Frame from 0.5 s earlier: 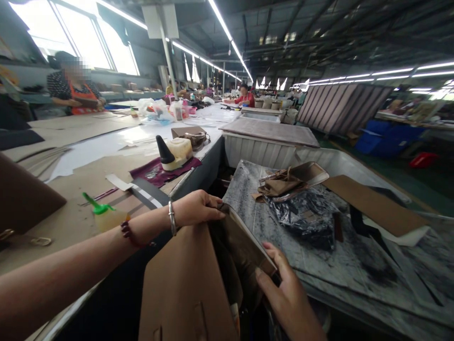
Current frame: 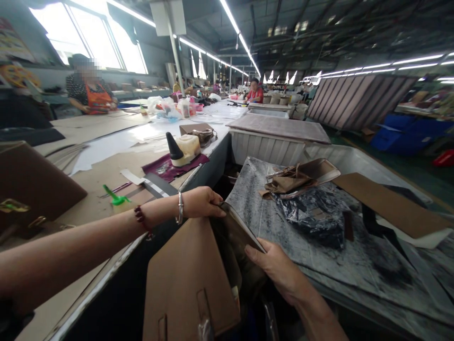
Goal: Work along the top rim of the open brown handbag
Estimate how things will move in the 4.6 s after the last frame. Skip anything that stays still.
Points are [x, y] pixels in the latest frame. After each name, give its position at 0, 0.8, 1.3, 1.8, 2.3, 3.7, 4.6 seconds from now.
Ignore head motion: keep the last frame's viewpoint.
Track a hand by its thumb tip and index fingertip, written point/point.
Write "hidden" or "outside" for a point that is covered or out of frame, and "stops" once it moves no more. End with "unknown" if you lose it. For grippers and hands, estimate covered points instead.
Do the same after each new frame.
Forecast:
open brown handbag: [209, 279] [199, 277] [229, 251] [228, 245] [224, 249] [235, 265] [233, 280]
right hand: [246, 245]/[237, 241] [234, 257]/[228, 251] [277, 241]/[262, 227] [275, 230]/[264, 225] [276, 234]/[263, 221] [296, 250]/[277, 240] [306, 269]/[282, 247]

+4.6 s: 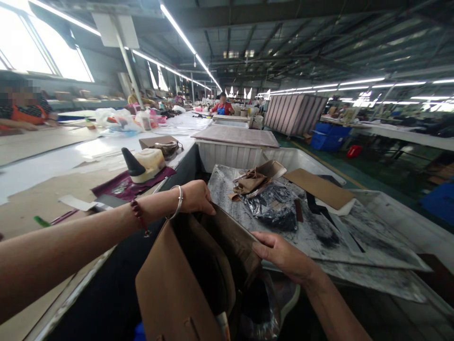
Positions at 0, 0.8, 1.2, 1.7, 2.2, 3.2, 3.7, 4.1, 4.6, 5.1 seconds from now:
open brown handbag: [199, 275] [185, 276] [187, 274] [182, 278] [188, 281] [183, 270] [188, 269] [186, 277] [184, 268] [177, 238]
left hand: [216, 213]/[211, 212] [200, 215]/[192, 221] [191, 217]/[183, 220] [194, 213]/[183, 216] [197, 217]/[187, 220] [190, 212]/[183, 218] [196, 212]/[190, 217] [189, 216]/[181, 223] [183, 208]/[178, 215] [184, 210]/[176, 212]
right hand: [253, 246]/[240, 236] [221, 233]/[216, 242] [212, 233]/[209, 239] [216, 235]/[208, 236] [212, 236]/[214, 243] [196, 218]/[195, 227] [196, 218]/[195, 223] [199, 216]/[198, 224] [194, 219]/[198, 226] [195, 213]/[199, 225]

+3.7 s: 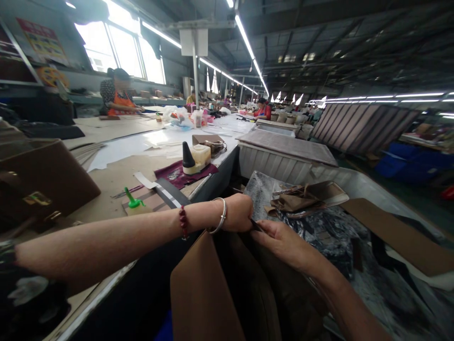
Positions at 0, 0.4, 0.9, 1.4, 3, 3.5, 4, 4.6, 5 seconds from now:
open brown handbag: [238, 289] [235, 298] [233, 286] [229, 249] [216, 313] [208, 266] [202, 267] [204, 314] [191, 312]
left hand: [249, 225]/[241, 228] [245, 229]/[233, 233] [237, 216]/[230, 222] [239, 220]/[233, 220] [206, 271]/[217, 273] [186, 250]/[210, 240] [201, 251]/[204, 253] [193, 240]/[202, 238] [219, 251]/[212, 251]
right hand: [251, 233]/[246, 237] [252, 231]/[248, 239] [249, 233]/[248, 241] [250, 227]/[250, 240] [269, 304]/[278, 277] [235, 228]/[235, 237] [221, 239]/[223, 246] [218, 267]/[214, 297] [236, 274]/[233, 295]

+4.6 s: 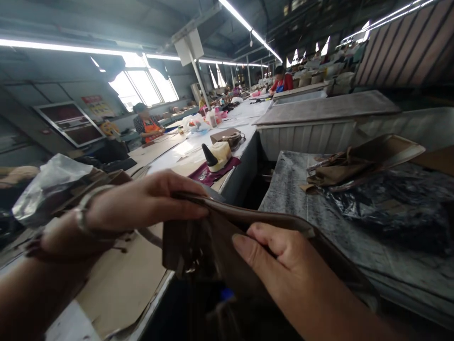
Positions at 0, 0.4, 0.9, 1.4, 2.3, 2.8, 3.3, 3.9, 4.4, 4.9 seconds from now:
open brown handbag: [231, 270] [232, 277] [233, 243] [234, 241] [232, 244] [230, 251] [231, 253] [229, 257] [229, 261] [226, 250]
left hand: [211, 216]/[221, 216] [247, 229]/[242, 231] [248, 213]/[246, 216] [247, 214]/[247, 215] [244, 214]/[243, 217] [242, 216]/[241, 221] [241, 218]/[240, 222] [243, 232]/[243, 235] [248, 232]/[242, 236] [238, 220]/[231, 224]
right hand: [237, 236]/[240, 260] [267, 247]/[270, 267] [266, 227]/[268, 241] [262, 224]/[262, 237] [269, 235]/[273, 245] [274, 240]/[269, 237] [274, 242]/[272, 246] [271, 242]/[269, 249] [278, 250]/[279, 248] [270, 225]/[269, 227]

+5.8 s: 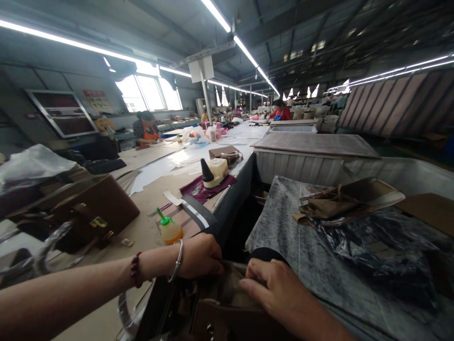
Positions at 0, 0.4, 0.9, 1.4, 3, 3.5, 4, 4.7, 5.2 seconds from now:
open brown handbag: [213, 308] [188, 320] [159, 340] outside hidden hidden outside [253, 292] [253, 285]
left hand: [221, 272]/[212, 277] [182, 293]/[169, 303] [162, 273]/[153, 289] [167, 324]/[163, 340] unknown
right hand: [245, 282]/[249, 291] [204, 282]/[208, 278] [197, 261]/[200, 266] [208, 318]/[204, 339] unknown

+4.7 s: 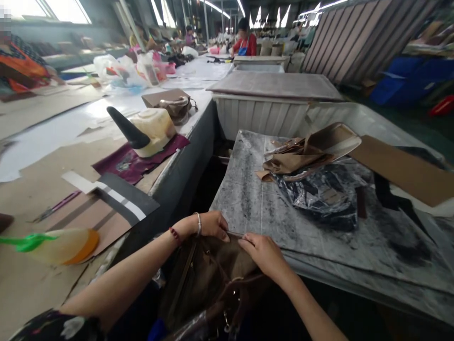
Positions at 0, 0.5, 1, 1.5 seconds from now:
open brown handbag: [209, 282] [210, 272] [212, 273] [216, 272]

